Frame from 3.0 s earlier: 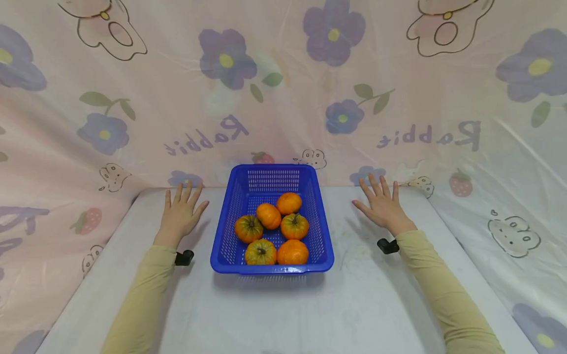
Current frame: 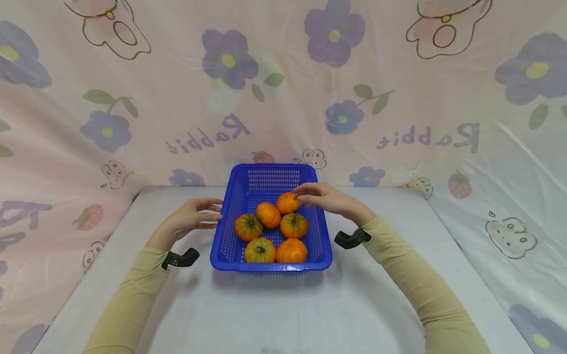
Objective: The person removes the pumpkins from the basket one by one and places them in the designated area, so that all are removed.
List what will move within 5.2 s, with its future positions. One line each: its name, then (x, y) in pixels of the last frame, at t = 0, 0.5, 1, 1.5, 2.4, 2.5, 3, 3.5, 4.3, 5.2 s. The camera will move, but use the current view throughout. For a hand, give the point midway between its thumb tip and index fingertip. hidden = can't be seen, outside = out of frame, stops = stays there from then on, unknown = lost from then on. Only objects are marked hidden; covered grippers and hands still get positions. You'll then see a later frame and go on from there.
small orange pumpkin with green top: (293, 225) (293, 225) (293, 225) (293, 225) (293, 225) (293, 227) (287, 226) (286, 226) (283, 216) (322, 190)
right hand: (298, 196) (290, 199) (286, 201) (284, 203) (286, 217) (288, 219) (291, 224) (288, 226) (284, 216) (330, 188)

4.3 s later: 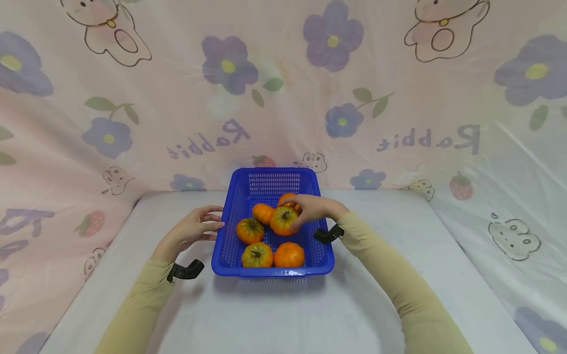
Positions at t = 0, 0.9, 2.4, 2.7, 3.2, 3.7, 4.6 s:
small orange pumpkin with green top: (284, 220) (322, 193) (338, 211) (338, 210) stops
right hand: (285, 219) (331, 191) (348, 209) (348, 207) (350, 205) (354, 199) (336, 177)

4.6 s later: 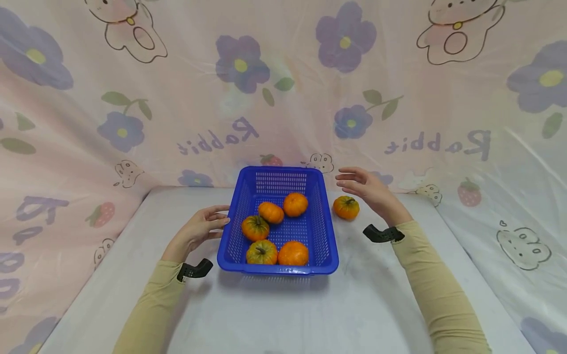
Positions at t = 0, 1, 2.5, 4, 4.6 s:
right hand: (343, 177) (286, 201) (265, 234) (265, 243) (265, 243)

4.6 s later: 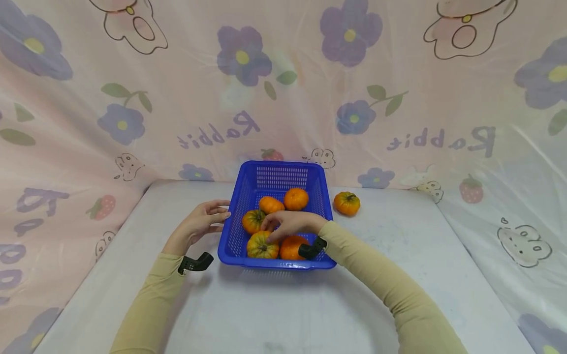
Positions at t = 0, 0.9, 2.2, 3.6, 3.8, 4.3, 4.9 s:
small yellow-orange pumpkin: (262, 246) (277, 211) (356, 189) (375, 214) (374, 214) (376, 210) (373, 207)
right hand: (266, 239) (286, 202) (370, 185) (392, 210) stops

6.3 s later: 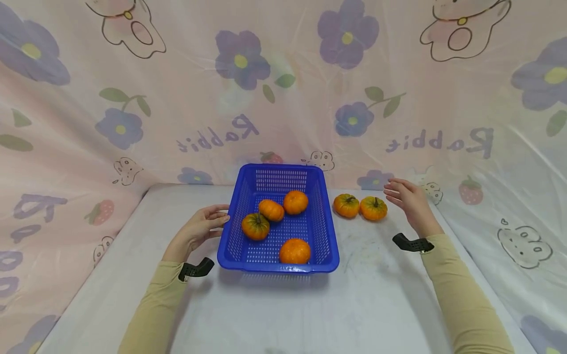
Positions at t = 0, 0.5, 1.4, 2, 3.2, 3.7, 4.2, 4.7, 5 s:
larger orange pumpkin with green top: (295, 252) (295, 252) (295, 252) (295, 252) (300, 253) (302, 253) (300, 245) (299, 241) (299, 238)
right hand: (395, 180) (361, 178) (307, 229) (296, 250) (299, 255) (298, 253) (296, 241) stops

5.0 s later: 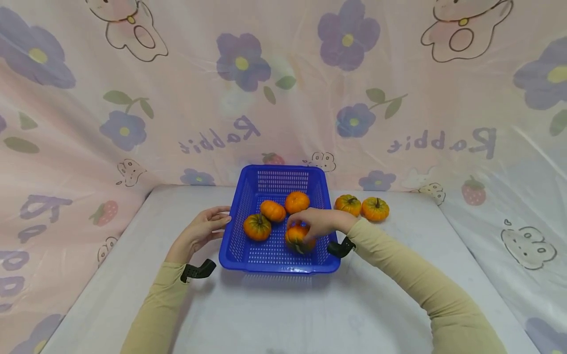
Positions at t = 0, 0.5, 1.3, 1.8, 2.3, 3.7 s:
larger orange pumpkin with green top: (300, 239) (299, 220) (348, 200) (383, 203) (406, 207) (409, 218)
right hand: (298, 238) (302, 216) (360, 194) (396, 199) (425, 206) (426, 220)

